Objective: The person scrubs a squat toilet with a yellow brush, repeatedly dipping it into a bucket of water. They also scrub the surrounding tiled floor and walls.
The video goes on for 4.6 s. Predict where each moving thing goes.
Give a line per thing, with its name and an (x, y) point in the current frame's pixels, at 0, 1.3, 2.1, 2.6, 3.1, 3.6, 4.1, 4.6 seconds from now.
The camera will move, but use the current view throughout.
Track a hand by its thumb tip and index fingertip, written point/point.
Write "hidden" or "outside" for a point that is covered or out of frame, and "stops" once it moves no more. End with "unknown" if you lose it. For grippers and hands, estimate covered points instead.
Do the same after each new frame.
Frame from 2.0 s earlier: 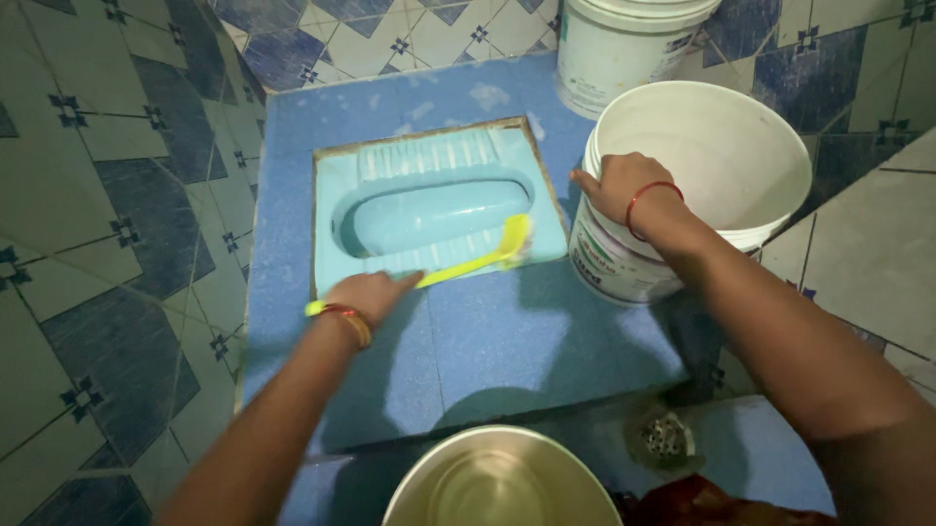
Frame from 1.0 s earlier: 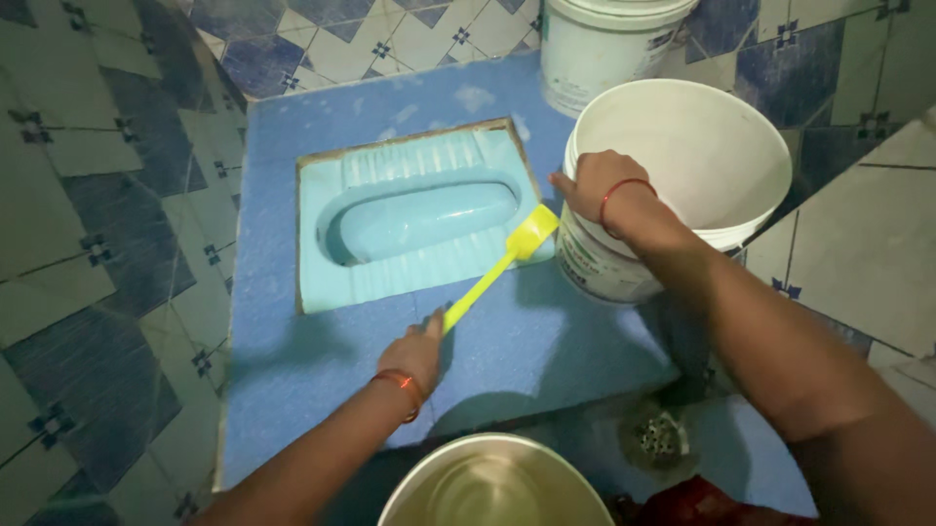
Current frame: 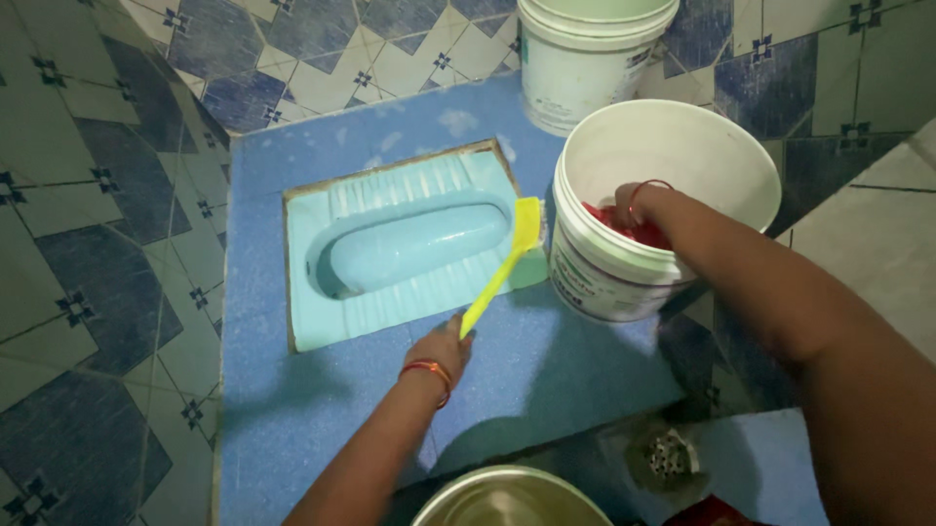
yellow toilet brush: (496, 283) (483, 313) (489, 315) (478, 295) (397, 235) (391, 238) (430, 219) (442, 214)
red plastic mug: (626, 226) (563, 56) (575, 73) (645, 200) (631, 211) (609, 230) stops
left hand: (468, 341)/(460, 319) (440, 371)/(439, 343) (446, 370)/(440, 354) (445, 348)/(437, 332) (362, 305)/(356, 290) (358, 287)/(353, 270) (394, 265)/(390, 249) (426, 257)/(418, 237)
right hand: (616, 235)/(613, 227) outside (609, 9)/outside (646, 158)/(660, 145) (515, 189)/(525, 168) (556, 178)/(578, 169) (562, 178)/(572, 178) (561, 185)/(570, 185)

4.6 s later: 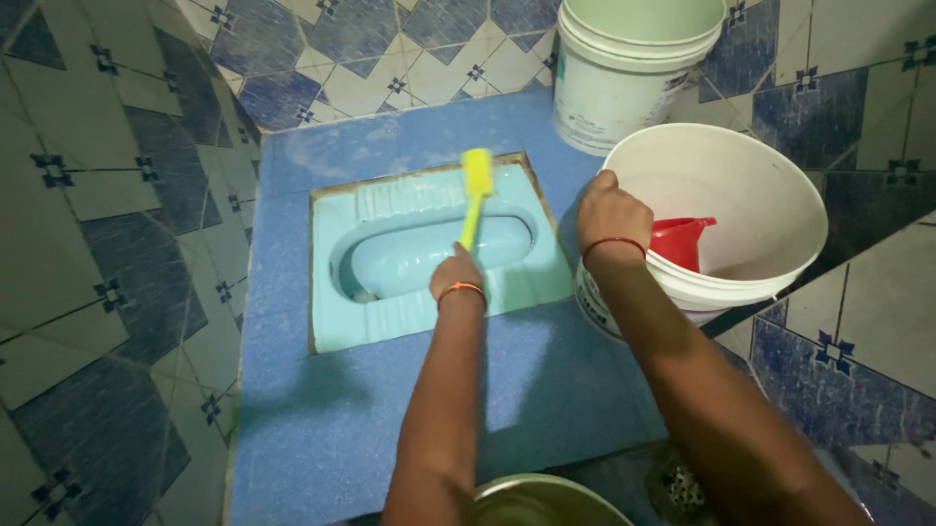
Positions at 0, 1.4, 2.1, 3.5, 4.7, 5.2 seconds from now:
yellow toilet brush: (472, 218) (375, 244) (397, 232) (357, 229) (526, 238) (475, 330)
white bucket with purple Curd label: (699, 237) (683, 216) (681, 217) (674, 212) (689, 215) (691, 218)
left hand: (454, 260)/(447, 239) (382, 297)/(366, 275) (396, 288)/(382, 263) (364, 275)/(350, 263) (505, 290)/(499, 279) (423, 380)/(431, 345)
right hand: (600, 195)/(609, 195) (587, 191)/(592, 191) (589, 191)/(594, 197) (582, 191)/(588, 195) (582, 205)/(608, 206) (585, 205)/(609, 207)

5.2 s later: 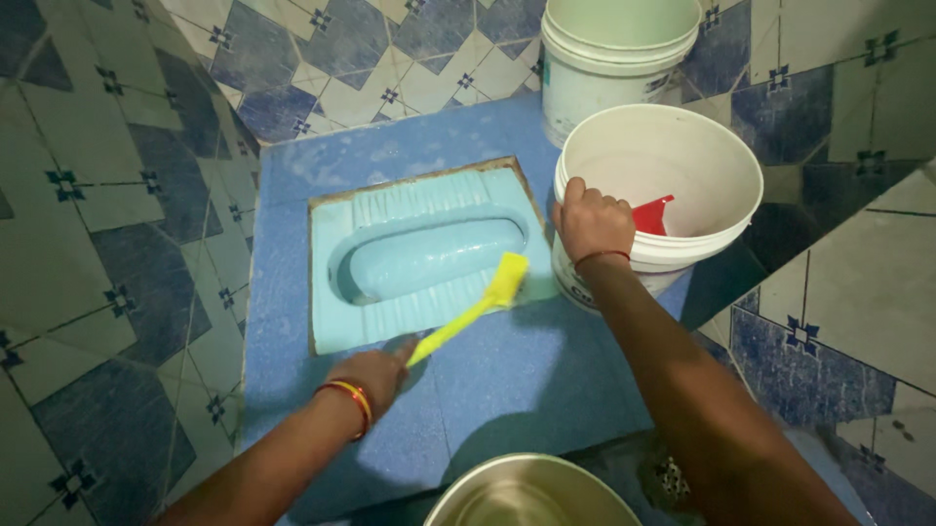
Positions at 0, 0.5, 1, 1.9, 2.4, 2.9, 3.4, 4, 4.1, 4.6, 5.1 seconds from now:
yellow toilet brush: (459, 323) (392, 319) (378, 317) (314, 306) (293, 270) (405, 220) (385, 225) (399, 223) (362, 231) (337, 228) (511, 198)
white bucket with purple Curd label: (652, 210) (648, 209) (654, 210) (649, 209) (646, 205) (644, 205) (646, 207) (655, 202) (640, 195) (649, 198) (649, 198)
left hand: (410, 370)/(418, 338) (352, 380)/(358, 348) (349, 369)/(347, 357) (293, 380)/(288, 352) (271, 339)/(264, 305) (388, 267)/(380, 251) (374, 280)/(364, 256) (397, 278)/(383, 249) (383, 273)/(365, 254) (357, 274)/(338, 256) (509, 252)/(494, 231)

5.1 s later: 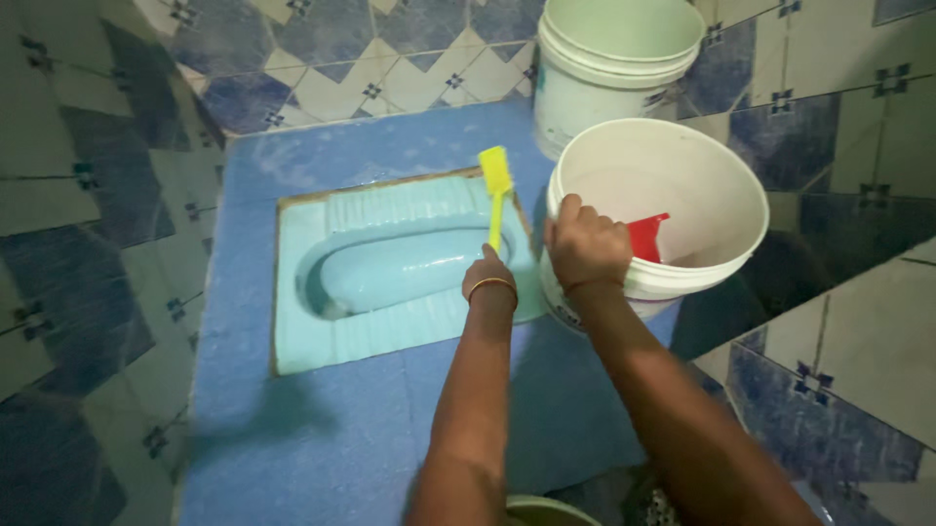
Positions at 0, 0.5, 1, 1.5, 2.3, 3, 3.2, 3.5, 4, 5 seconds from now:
yellow toilet brush: (497, 213) (486, 239) (505, 296) (491, 239) (433, 260) (412, 236) (340, 245) (451, 239) (334, 266) (297, 302)
left hand: (493, 270)/(478, 247) (459, 303)/(459, 267) (473, 351)/(473, 321) (475, 299)/(466, 270) (389, 318)/(398, 280) (393, 300)/(384, 269) (354, 298)/(334, 275) (423, 298)/(417, 267) (361, 326)/(329, 298) (327, 398)/(350, 369)
right hand: (550, 219)/(573, 221) (554, 215)/(576, 220) (551, 218)/(572, 221) (552, 219)/(576, 219) (550, 219)/(574, 221) (550, 217)/(574, 218) (553, 213)/(575, 215) (552, 214)/(575, 217) (553, 213)/(577, 213) (350, 398)/(367, 376)

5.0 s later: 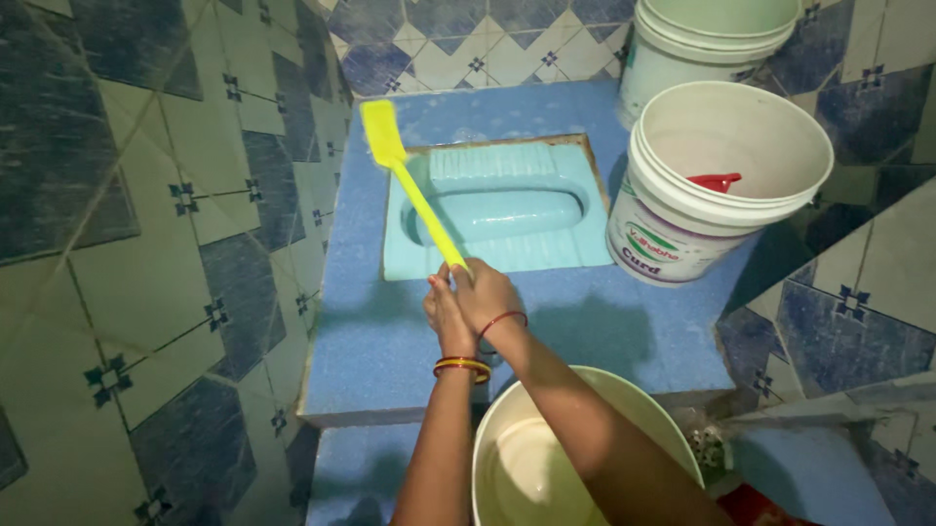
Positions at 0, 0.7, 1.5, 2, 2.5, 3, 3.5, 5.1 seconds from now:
yellow toilet brush: (418, 202) (332, 172) (356, 199) (504, 188) (503, 195) (358, 218) (328, 225) (364, 223)
red plastic mug: (714, 183) (714, 183) (714, 183) (714, 183) (701, 167) (569, 13) (441, 22) (674, 177)
left hand: (431, 278)/(446, 266) (271, 160)/(247, 148) (390, 214)/(401, 223) (515, 202)/(514, 203) (512, 215)/(511, 211) (374, 231)/(381, 238) (340, 234)/(347, 239) (366, 239)/(382, 235)
right hand: (452, 273)/(462, 266) (351, 223)/(358, 220) (396, 230)/(395, 224) (671, 128)/(696, 132) (728, 152)/(726, 151) (523, 33)/(524, 9) (454, 87)/(469, 52) (474, 201)/(473, 206)

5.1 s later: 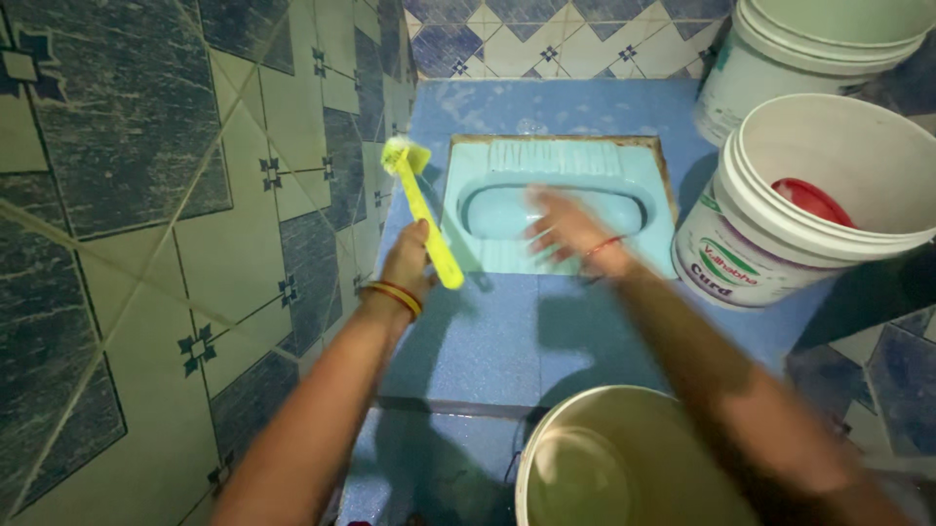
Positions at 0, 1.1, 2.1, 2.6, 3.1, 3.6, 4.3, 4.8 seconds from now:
yellow toilet brush: (420, 212) (330, 170) (357, 155) (352, 188) (333, 162) (347, 186) (398, 270) (404, 287)
left hand: (421, 228)/(436, 226) (233, 124)/(224, 112) (393, 263)/(419, 259) (401, 278)/(431, 278) (394, 268)/(424, 265) (405, 281)/(429, 276) (426, 290)/(449, 291) (431, 307)/(454, 312)
right hand: (538, 200)/(532, 205) (397, 327)/(410, 306) (409, 281)/(419, 257) (416, 328)/(422, 289) (417, 312)/(419, 263) (431, 328)/(433, 280) (430, 340)/(426, 297) (426, 351)/(427, 325)

